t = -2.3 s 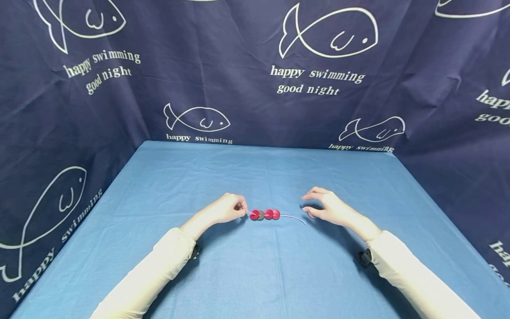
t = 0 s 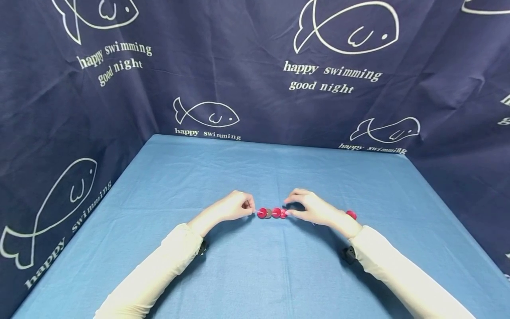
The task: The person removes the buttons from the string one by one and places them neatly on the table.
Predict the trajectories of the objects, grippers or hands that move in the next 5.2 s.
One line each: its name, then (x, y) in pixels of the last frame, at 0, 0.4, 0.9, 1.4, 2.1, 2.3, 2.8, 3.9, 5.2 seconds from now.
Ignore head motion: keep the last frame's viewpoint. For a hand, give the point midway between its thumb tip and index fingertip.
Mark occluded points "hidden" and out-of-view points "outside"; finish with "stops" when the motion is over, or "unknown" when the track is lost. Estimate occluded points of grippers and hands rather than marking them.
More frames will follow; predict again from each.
red button: (284, 214) (284, 214) (284, 213) (284, 213) (285, 213) (286, 213) (288, 211) (297, 210) (305, 209)
white string: (257, 213) (258, 212) (258, 212) (258, 212) (258, 212) (258, 212) (259, 212) (288, 214) (288, 214)
right hand: (290, 209) (288, 212) (286, 215) (285, 217) (287, 218) (289, 217) (291, 214) (301, 214) (309, 212)

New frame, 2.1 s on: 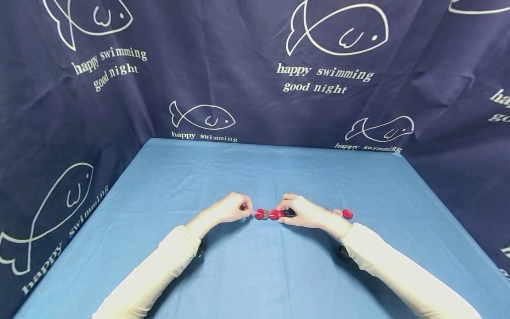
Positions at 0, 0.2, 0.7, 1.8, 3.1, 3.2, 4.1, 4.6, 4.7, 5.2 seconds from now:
red button: (281, 214) (283, 213) (284, 212) (293, 210) (302, 208) (302, 209) (309, 209) (311, 210) stops
white string: (254, 213) (255, 212) (255, 212) (284, 214) stops
right hand: (283, 218) (285, 217) (287, 214) (296, 214) (305, 212) (305, 212) (312, 211) (315, 212) stops

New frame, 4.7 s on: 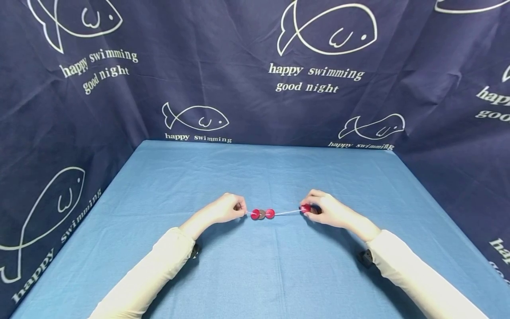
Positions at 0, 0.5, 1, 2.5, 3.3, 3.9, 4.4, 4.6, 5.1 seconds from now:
red button: (305, 208) (307, 209) (309, 209) (317, 210) (322, 208) (326, 208) (330, 207) (332, 208) (336, 208)
right hand: (309, 211) (311, 211) (312, 210) (322, 211) (327, 210) (332, 209) (335, 209) (336, 209) (342, 208)

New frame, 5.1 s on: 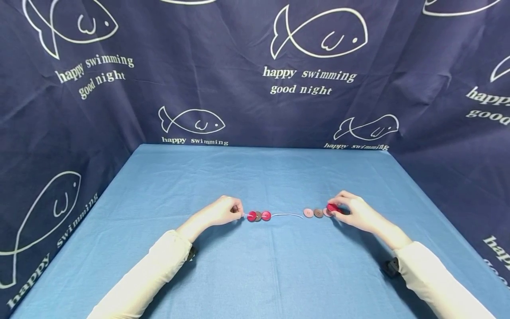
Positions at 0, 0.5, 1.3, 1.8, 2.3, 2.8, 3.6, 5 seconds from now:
red button: (331, 208) (335, 207) (343, 207) (348, 207) (348, 209) (347, 210) (347, 209) hidden
right hand: (337, 209) (340, 208) (347, 208) (353, 207) (352, 210) (352, 212) (352, 211) (343, 206)

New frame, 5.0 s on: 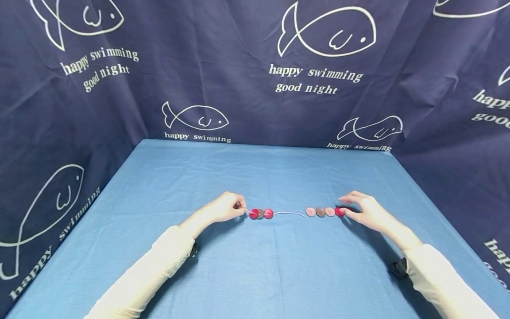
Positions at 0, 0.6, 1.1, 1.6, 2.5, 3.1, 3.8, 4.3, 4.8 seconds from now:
white string: (280, 213) (280, 212) (279, 212) (278, 213) (274, 213) (249, 210) stops
right hand: (346, 206) (332, 205) (317, 202) (300, 202) (279, 205) (271, 208) (269, 216) stops

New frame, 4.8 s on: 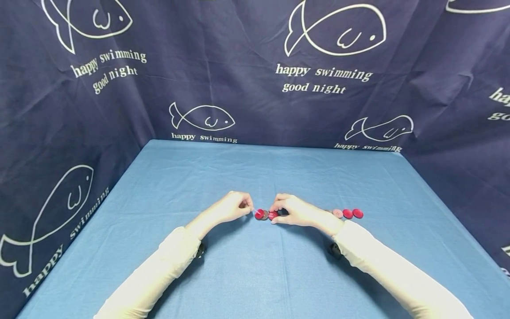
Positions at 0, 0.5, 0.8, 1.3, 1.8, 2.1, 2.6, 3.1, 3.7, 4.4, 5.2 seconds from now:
red button: (273, 215) (274, 213) (275, 212) (281, 211) (284, 211) (286, 211) (290, 211) (294, 210) (298, 211) (302, 210) (306, 210)
white string: (255, 211) (255, 211) (270, 213) (273, 213) (274, 213) (276, 214) (277, 213) (278, 213) stops
right hand: (275, 219) (277, 217) (278, 216) (283, 214) (287, 214) (289, 214) (294, 214) (297, 213) (301, 213) (306, 213) (310, 212)

